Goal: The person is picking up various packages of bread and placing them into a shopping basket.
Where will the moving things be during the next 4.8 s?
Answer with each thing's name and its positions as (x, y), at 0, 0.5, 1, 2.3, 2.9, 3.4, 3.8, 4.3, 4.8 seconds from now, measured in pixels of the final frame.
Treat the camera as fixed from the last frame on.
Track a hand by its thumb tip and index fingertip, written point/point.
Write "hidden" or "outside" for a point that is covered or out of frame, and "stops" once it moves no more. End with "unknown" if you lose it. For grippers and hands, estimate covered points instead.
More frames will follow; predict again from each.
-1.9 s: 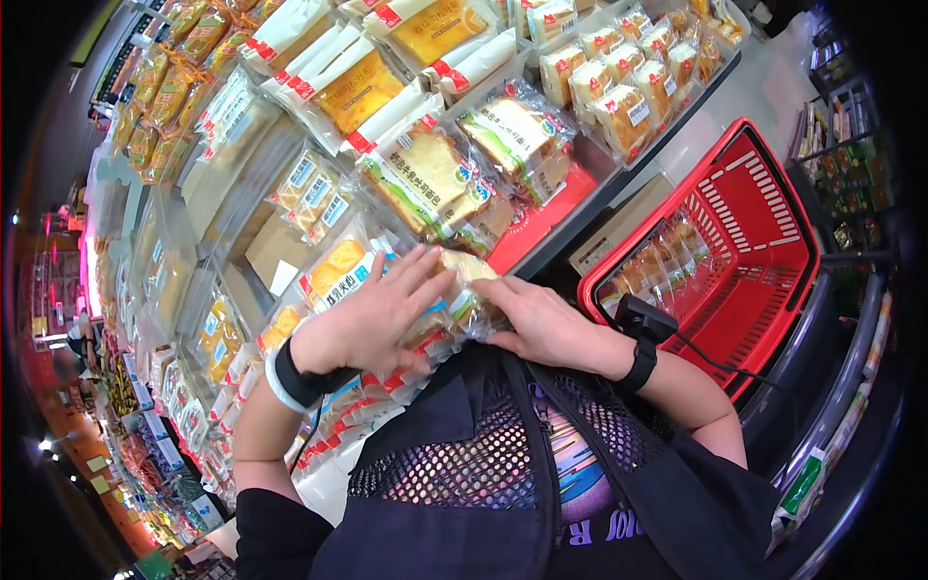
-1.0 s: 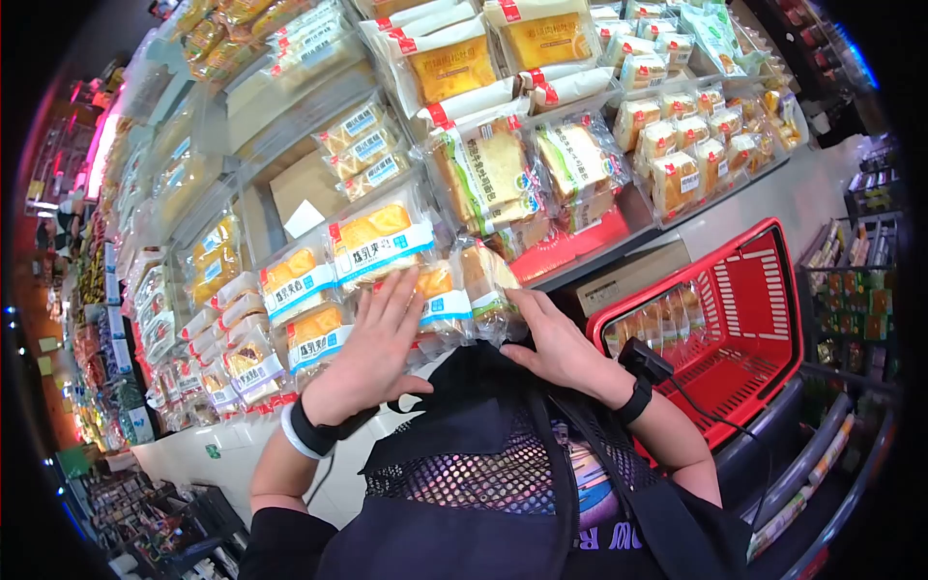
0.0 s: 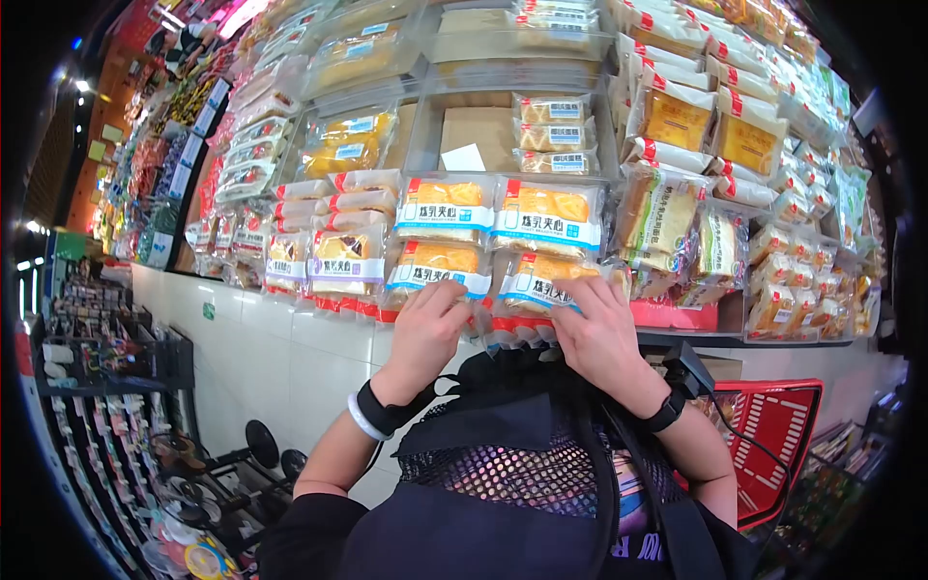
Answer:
green-label toast package: (660, 220) (660, 220) (660, 220) (677, 237) (708, 308) (711, 336) (702, 347) (694, 365) (675, 348)
blue-label sandwich bread package: (545, 283) (532, 279) (536, 280) (526, 270) stops
left hand: (459, 319)/(465, 308) (437, 309)/(435, 310) (486, 327)/(480, 282) (662, 205)/(666, 201) (681, 285)/(689, 248) (676, 300)/(679, 290) (674, 303)/(669, 299) (664, 407)/(721, 300) (697, 318)/(698, 279)
right hand: (562, 329)/(560, 311) (564, 303)/(570, 300) (569, 341)/(567, 319) (716, 279)/(732, 263) (783, 354)/(791, 330) (786, 382)/(793, 364) (779, 396)/(782, 384) (781, 406)/(781, 390) (725, 379)/(760, 343)

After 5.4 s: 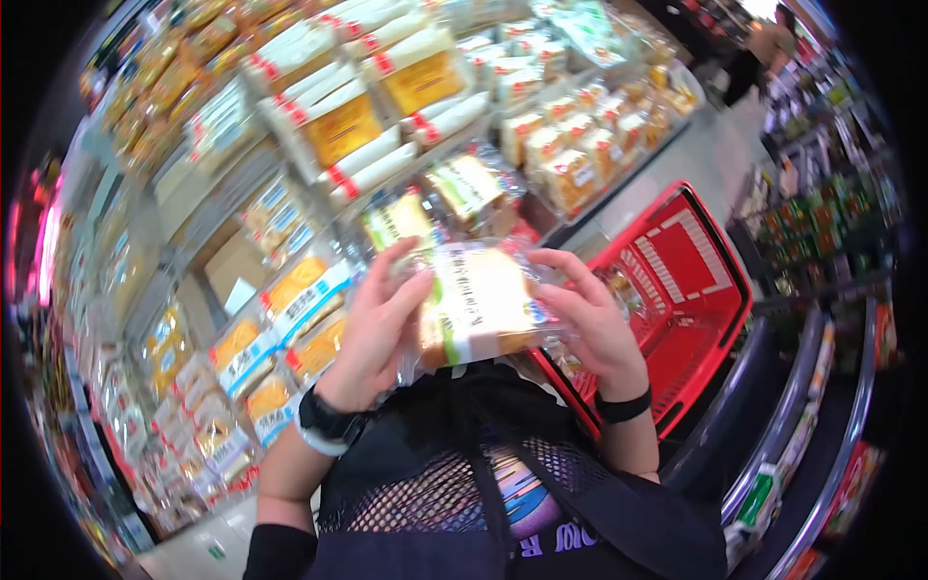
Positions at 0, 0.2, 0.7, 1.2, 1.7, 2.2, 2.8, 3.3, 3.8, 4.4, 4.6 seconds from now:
green-label toast package: (478, 302) (511, 273) (614, 274) (580, 294) (574, 308) (590, 303) (564, 315) (560, 317) (554, 312) (594, 282) (702, 261)
left hand: (427, 274)/(419, 242) (447, 287)/(379, 207) (535, 344)/(557, 285) (526, 315)/(524, 293) (541, 285)/(523, 285) (533, 287)/(513, 274) (509, 357)/(536, 298) (494, 357)/(530, 304) (491, 349)/(528, 293) (517, 364)/(543, 332) (458, 357)/(468, 332)
right hand: (548, 279)/(531, 254) (537, 285)/(547, 246) (562, 313)/(570, 253) (533, 350)/(578, 251) (520, 368)/(570, 263) (560, 350)/(581, 271) (531, 357)/(566, 286) (529, 346)/(563, 296) (529, 334)/(569, 286) (639, 301)/(623, 263) (712, 266)/(727, 242)

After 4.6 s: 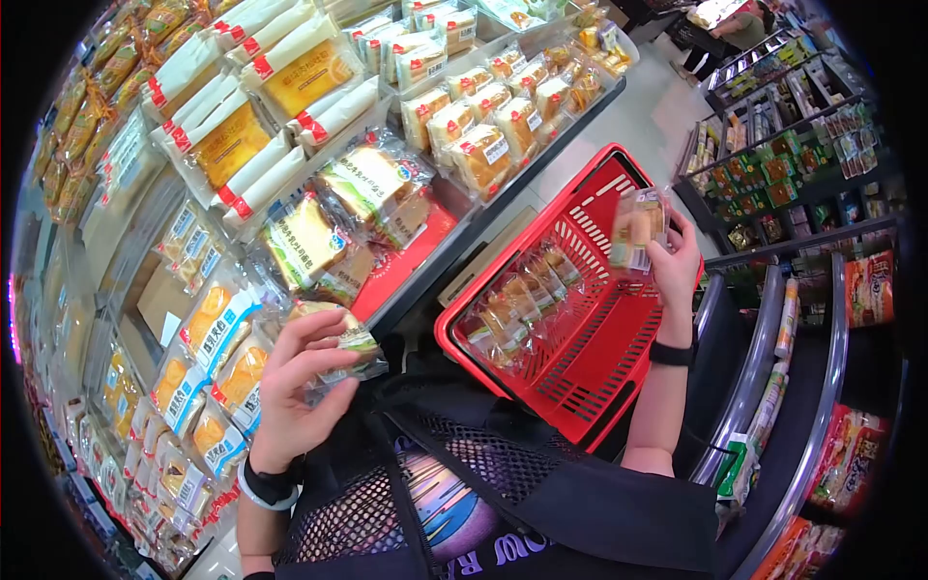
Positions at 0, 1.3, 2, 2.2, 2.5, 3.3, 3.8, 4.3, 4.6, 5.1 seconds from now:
green-label toast package: (336, 341) (299, 348) (307, 336) (311, 336) (316, 354) (391, 338) (434, 325) (434, 272) (429, 265) (403, 221)
green-label toast package: (639, 232) (548, 244) stops
left hand: (353, 382)/(356, 356) (254, 369)/(246, 350) (256, 344)/(248, 314) (283, 343)/(267, 283) (329, 366)/(301, 283) (318, 339)/(319, 316) (365, 340)/(357, 319) (371, 225)/(372, 223) (366, 221)/(367, 221) (330, 186)/(329, 187)
right hand: (651, 236)/(668, 208) (339, 399)/(305, 327) (343, 335)/(324, 323) (366, 328)/(346, 320) (396, 350)/(381, 339) (485, 313)/(501, 302) (524, 301)/(535, 283) (547, 259)/(556, 243) (548, 260)/(556, 244) (510, 201)/(515, 166)

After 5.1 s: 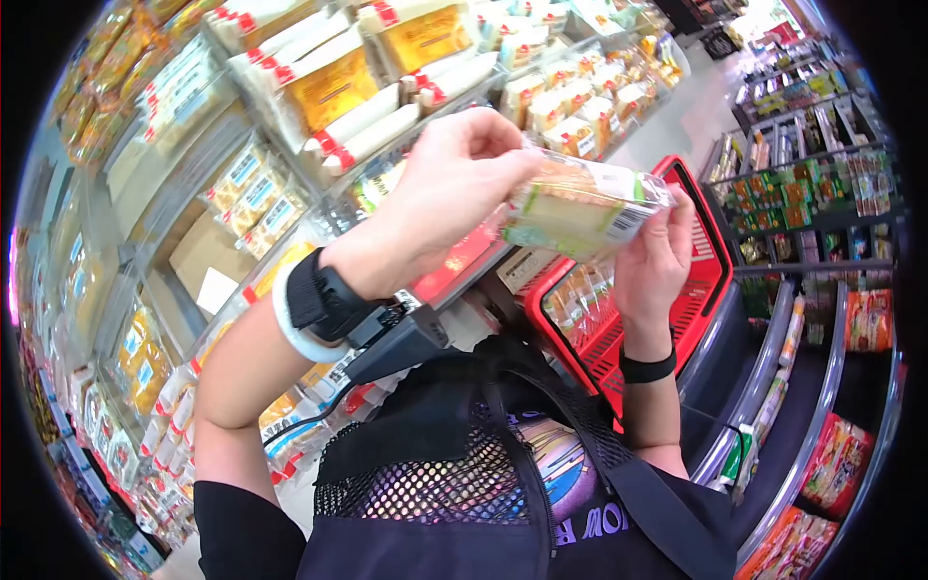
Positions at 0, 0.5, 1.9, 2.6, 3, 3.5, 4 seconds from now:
green-label toast package: (583, 206) (695, 263) (606, 226) (604, 218) stops
red shopping basket: (626, 290) (626, 290) (625, 261) (612, 273) (600, 270) (621, 259) (621, 259)
left hand: (537, 160)/(528, 159) (707, 221)/(701, 221) (561, 254)/(560, 225) (573, 244)/(577, 218) (574, 244)/(580, 214) (477, 208)/(468, 194) (392, 251)/(389, 228)
right hand: (668, 209)/(666, 180) (702, 288)/(722, 258) (615, 241)/(624, 219) (641, 309)/(632, 305) (636, 306)/(628, 302) (729, 271)/(721, 264) (435, 356)/(419, 292)

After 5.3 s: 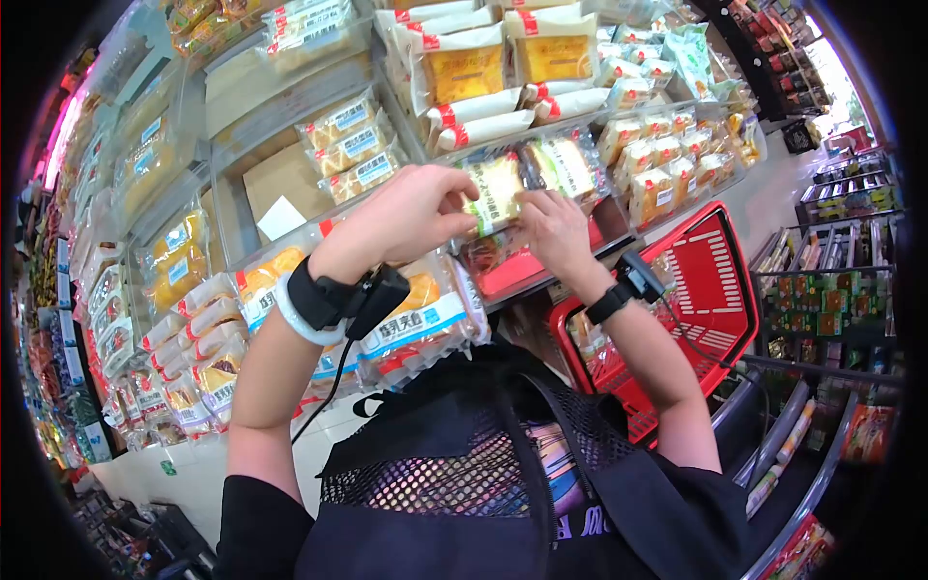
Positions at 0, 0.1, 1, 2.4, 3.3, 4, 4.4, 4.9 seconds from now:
green-label toast package: (492, 193) (494, 193) (534, 219) (566, 264) (560, 238) (490, 175) (484, 187) (480, 186)
left hand: (468, 221)/(467, 198) (461, 211)/(459, 187) (532, 245)/(487, 140) (488, 268)/(516, 275) (565, 265)/(574, 194) (492, 180)/(485, 143) (489, 187)/(485, 155) (488, 189)/(485, 160)
right hand: (525, 226)/(527, 215) (535, 216)/(535, 214) (634, 229)/(629, 191) (645, 256)/(646, 241) (626, 220)/(627, 204) (637, 258)/(641, 241) (617, 271)/(620, 253) unknown

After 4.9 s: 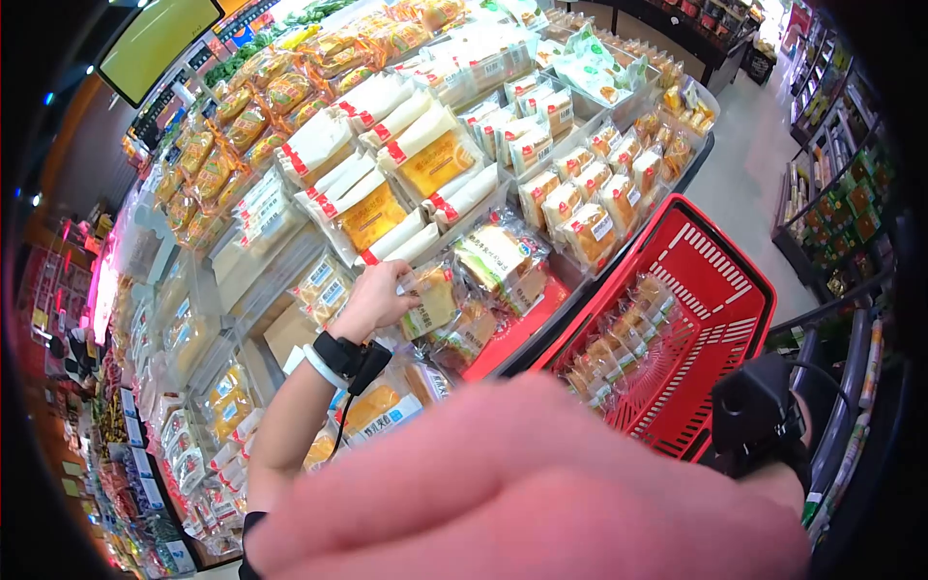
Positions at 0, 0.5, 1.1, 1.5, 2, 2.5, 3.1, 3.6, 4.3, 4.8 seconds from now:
green-label toast package: (428, 297) (422, 298) (451, 288) (425, 273) (423, 278) (440, 299) (429, 303) (427, 287) (437, 290) (436, 295)
green-label toast package: (493, 252) (493, 252) (493, 252) (493, 252) (493, 252) (493, 254) (486, 254) (507, 231) (503, 247) (503, 247)
left hand: (415, 303)/(407, 280) (412, 297)/(402, 275) (472, 268)/(463, 256) (497, 298)/(470, 248) (488, 305)/(482, 252) (453, 279)/(449, 240) (409, 309)/(402, 280) (399, 290)/(392, 264) (417, 287)/(412, 266) (405, 287)/(409, 267)
right hand: outside (748, 371)/(750, 234) (590, 351)/(591, 334) (603, 358)/(604, 346) (579, 376)/(577, 363) (539, 267)/(544, 242) (507, 246)/(520, 240) (533, 210)/(540, 209) (575, 249)/(579, 226) (606, 371)/(627, 343)

